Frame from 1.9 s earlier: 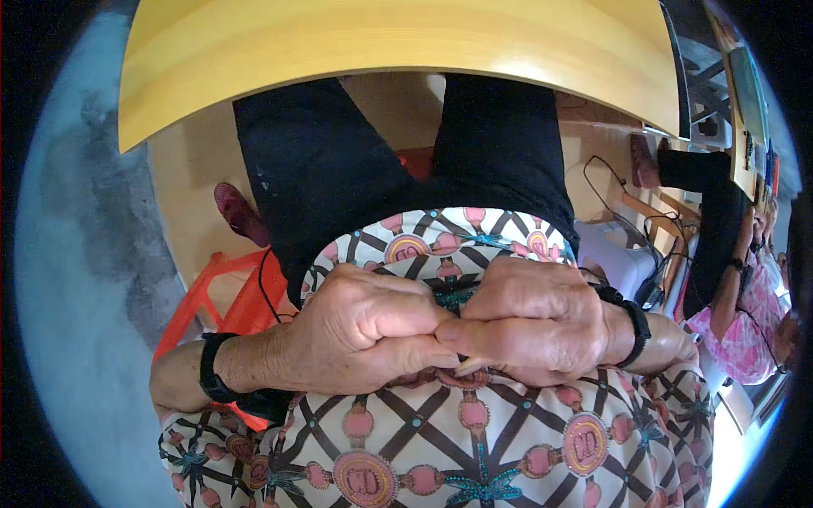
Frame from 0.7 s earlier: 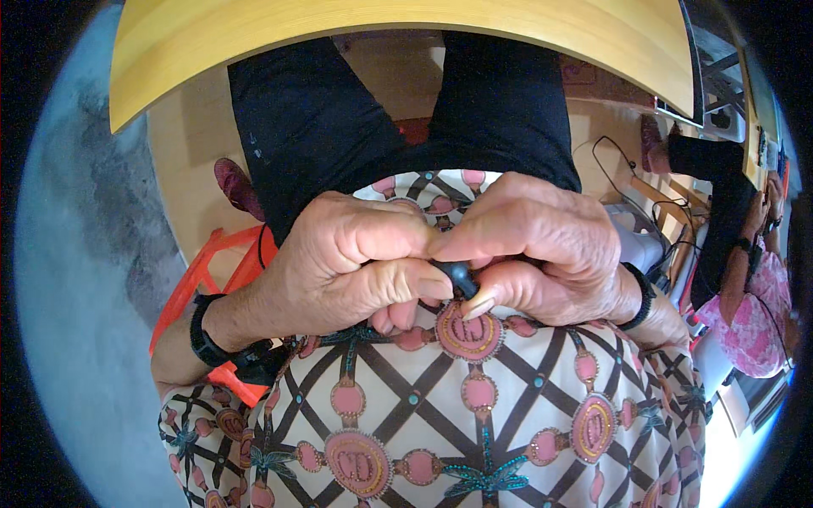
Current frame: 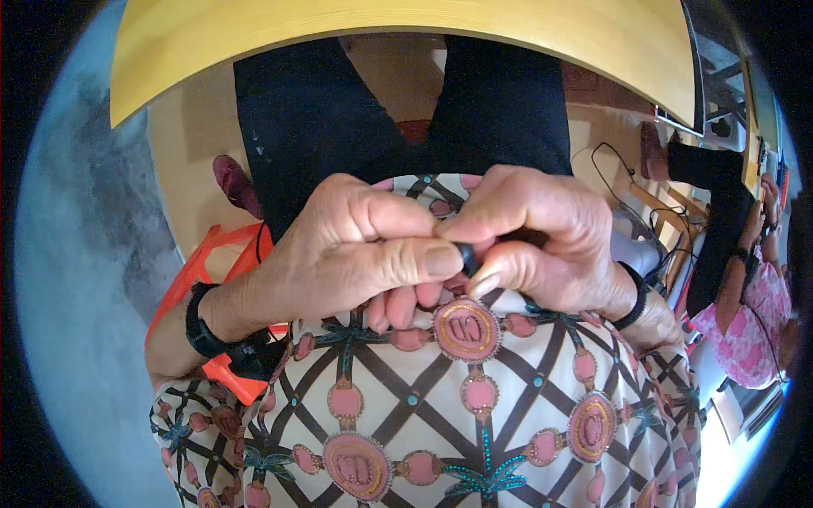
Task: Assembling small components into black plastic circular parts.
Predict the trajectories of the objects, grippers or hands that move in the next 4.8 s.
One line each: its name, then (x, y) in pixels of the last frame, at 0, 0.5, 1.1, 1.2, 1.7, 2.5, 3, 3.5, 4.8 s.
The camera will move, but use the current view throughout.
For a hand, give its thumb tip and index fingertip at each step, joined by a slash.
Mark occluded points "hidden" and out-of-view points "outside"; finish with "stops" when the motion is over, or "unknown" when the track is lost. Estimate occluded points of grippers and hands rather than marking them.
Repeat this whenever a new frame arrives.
round black plastic housing: (465, 258) (478, 220) (493, 251) (486, 261) (486, 208) (484, 212) (479, 216) (478, 211) (485, 206)
small black plastic plunger: (477, 264) (498, 232) hidden hidden hidden (506, 219) (504, 230) hidden (502, 219)
left hand: (463, 257)/(437, 289) (480, 223)/(454, 271) (484, 260)/(463, 277) (479, 269)/(457, 283) (487, 212)/(474, 253) (473, 184)/(471, 240) (466, 194)/(462, 245) (460, 187)/(469, 234) (469, 186)/(462, 238)
right hand: (477, 300)/(458, 242) (509, 246)/(467, 193) (501, 280)/(478, 234) (497, 296)/(472, 244) (501, 238)/(472, 204) (515, 235)/(495, 164) (514, 249)/(506, 200) (511, 235)/(510, 218) (505, 238)/(513, 201)

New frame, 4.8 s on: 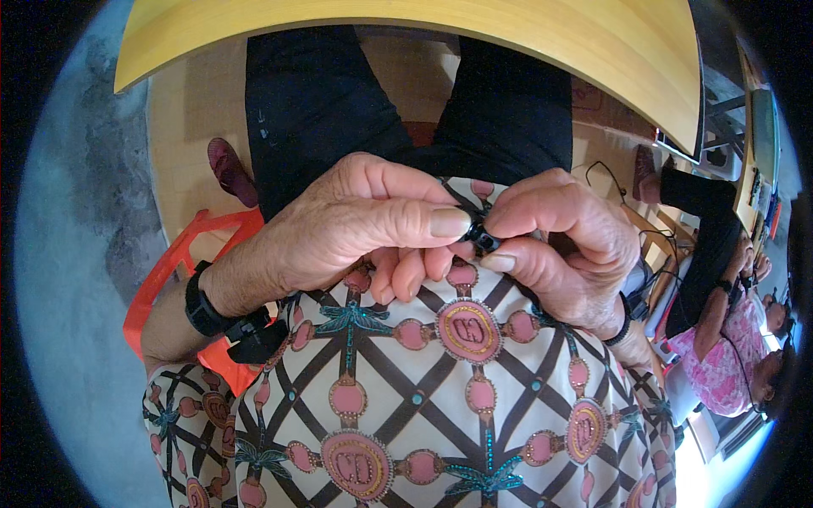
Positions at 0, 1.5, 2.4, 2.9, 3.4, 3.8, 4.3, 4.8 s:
round black plastic housing: (471, 229) (450, 263) (459, 259) (470, 249) (481, 264) (491, 270) (495, 226) (493, 216)
small black plastic plunger: (486, 243) (466, 278) (475, 272) (482, 264) (489, 274) (494, 260) (501, 243) (498, 226)
left hand: (457, 208)/(446, 257) (450, 278)/(444, 278) (455, 260)/(442, 284) (467, 241)/(439, 276) (477, 265)/(446, 284) (486, 273)/(448, 292) (488, 227)/(453, 248) (485, 216)/(452, 240)
right hand: (488, 260)/(500, 226) (465, 308)/(450, 234) (475, 297)/(453, 225) (482, 293)/(462, 219) (482, 293)/(478, 241) (487, 287)/(485, 245) (503, 283)/(503, 204) (496, 243)/(508, 188)

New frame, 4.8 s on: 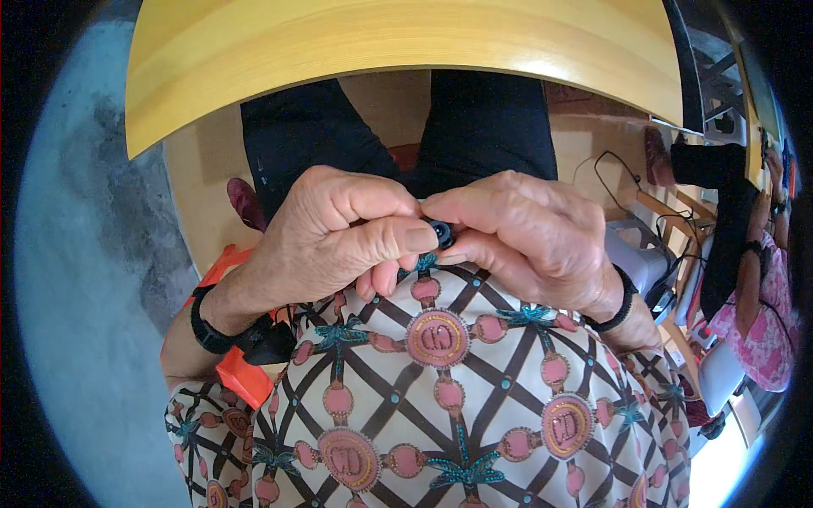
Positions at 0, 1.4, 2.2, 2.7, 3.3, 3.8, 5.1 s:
round black plastic housing: (440, 234) (467, 183) (705, 42) hidden hidden hidden hidden
left hand: (431, 235)/(412, 260) (454, 180)/(427, 215) outside outside outside outside outside
right hand: (447, 258)/(443, 207) (474, 218)/(475, 134) (708, 52)/(697, 40) (647, 70)/(644, 70) outside outside outside

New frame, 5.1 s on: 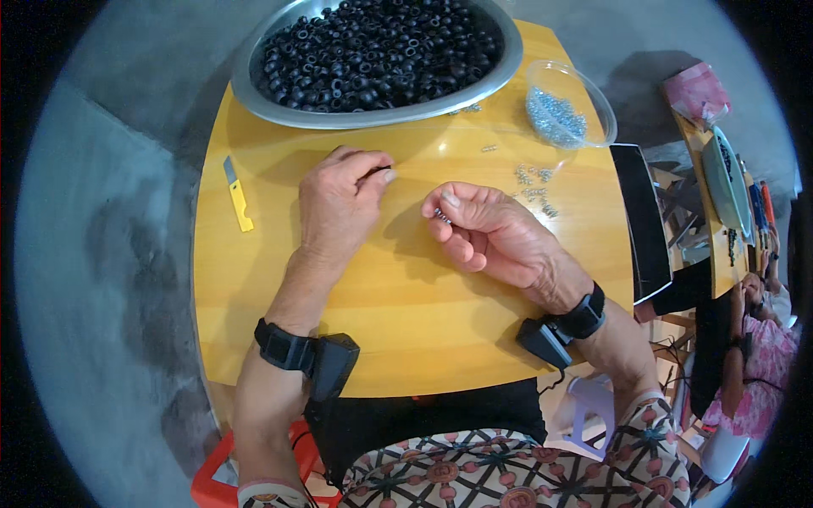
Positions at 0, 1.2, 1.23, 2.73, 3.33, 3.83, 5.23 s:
small metal spring: (442, 216) (460, 192) (460, 193) (451, 211) (450, 213) (452, 208) (451, 195)
handful of black plastic parts: hidden hidden hidden hidden (374, 47) (321, 38) (383, 194)
left hand: (385, 175)/(383, 162) (363, 124)/(368, 96) (357, 103)/(362, 76) (395, 101)/(371, 52) (389, 64)/(381, 52) outside (401, 194)/(399, 177)
right hand: (449, 194)/(431, 213) (466, 174)/(450, 188) (466, 175)/(450, 188) (457, 189)/(441, 209) (456, 191)/(439, 209) (457, 186)/(440, 203) (455, 174)/(439, 189)

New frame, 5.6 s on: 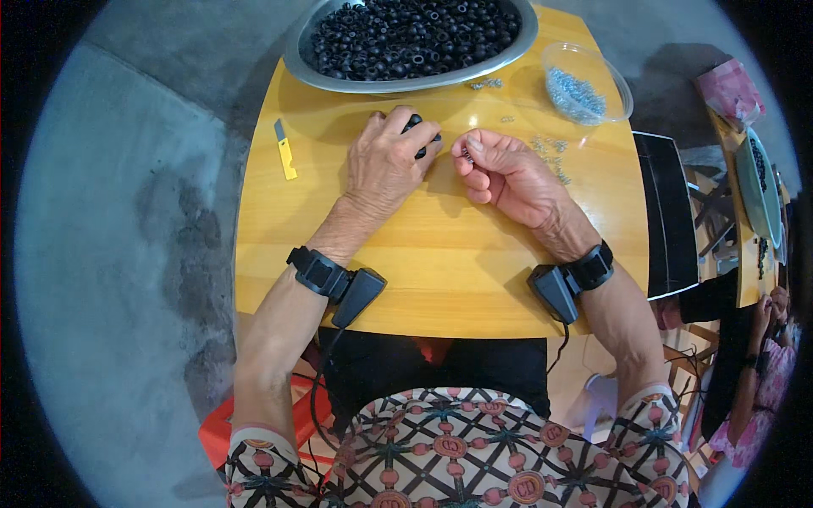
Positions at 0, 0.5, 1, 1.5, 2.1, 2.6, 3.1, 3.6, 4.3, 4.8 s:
handful of black plastic parts: (418, 135) (410, 141) (396, 149) stops
left hand: (432, 147)/(430, 135) (441, 166)/(431, 124) (365, 170)/(354, 143) (374, 156)/(364, 131) (352, 118)/(351, 108) (294, 152)/(288, 136) (288, 158)/(283, 138) (298, 190)/(291, 169) (176, 297)/(180, 285) (112, 298)/(116, 283)
right hand: (473, 138)/(459, 151) (473, 139)/(459, 152) (478, 140)/(466, 153) (479, 142)/(468, 156) (474, 141)/(463, 156) (476, 140)/(465, 156) (475, 138)/(461, 153) (487, 132)/(471, 147) (512, 181)/(504, 195) (520, 213)/(512, 231)

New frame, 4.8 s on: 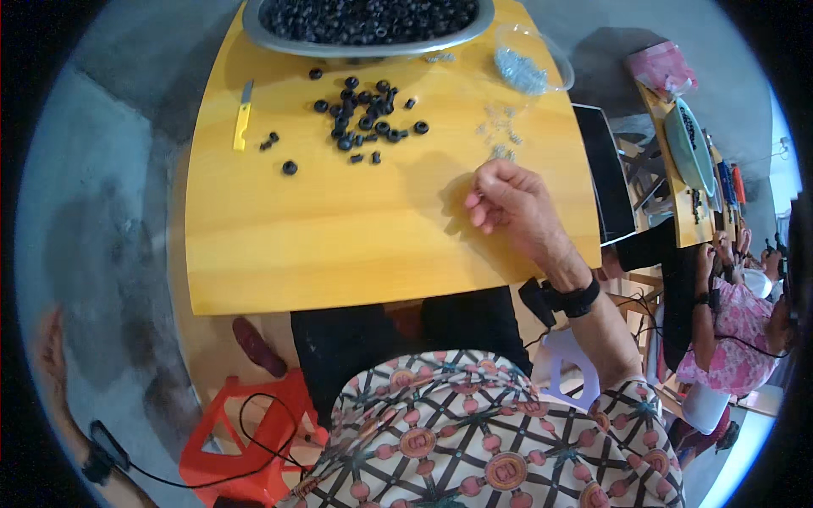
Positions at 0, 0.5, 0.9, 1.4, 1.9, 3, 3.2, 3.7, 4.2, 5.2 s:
small metal spring: hidden hidden hidden hidden hidden hidden hidden hidden (398, 218) (395, 201)
round black plastic housing: (290, 168) (290, 168) (290, 168) (290, 168) (286, 165) (427, 276) (431, 274) (427, 256) (397, 218) (391, 201)
left hand: (58, 325)/(59, 306) (37, 266)/(37, 249) (280, 193)/(280, 179) (282, 174)/(277, 148) (290, 176)/(285, 157) (420, 288)/(424, 253) (427, 285)/(430, 254) (419, 264)/(426, 237) (382, 224)/(397, 200) (379, 203)/(394, 183)
right hand: (487, 170)/(479, 188) (512, 173)/(502, 180) (509, 194)/(502, 196) (482, 202)/(473, 205) (474, 218)/(469, 224) (452, 272)/(445, 253) (449, 275)/(447, 250) (430, 258)/(432, 237) (476, 220)/(475, 203) (500, 167)/(504, 167)

